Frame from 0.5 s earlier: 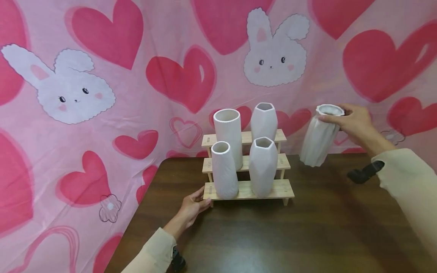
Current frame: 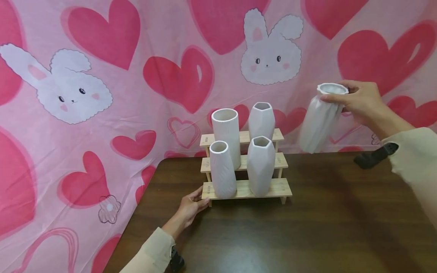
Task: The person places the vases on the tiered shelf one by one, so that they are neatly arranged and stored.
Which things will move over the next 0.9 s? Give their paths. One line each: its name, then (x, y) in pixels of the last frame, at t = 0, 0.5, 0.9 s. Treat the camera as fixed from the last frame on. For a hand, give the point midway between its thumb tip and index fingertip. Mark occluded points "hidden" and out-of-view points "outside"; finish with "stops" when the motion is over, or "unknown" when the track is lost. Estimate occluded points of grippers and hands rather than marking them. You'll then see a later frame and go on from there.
white ribbed vase: (321, 120) (301, 95) (283, 86)
right hand: (333, 87) (308, 63) (285, 54)

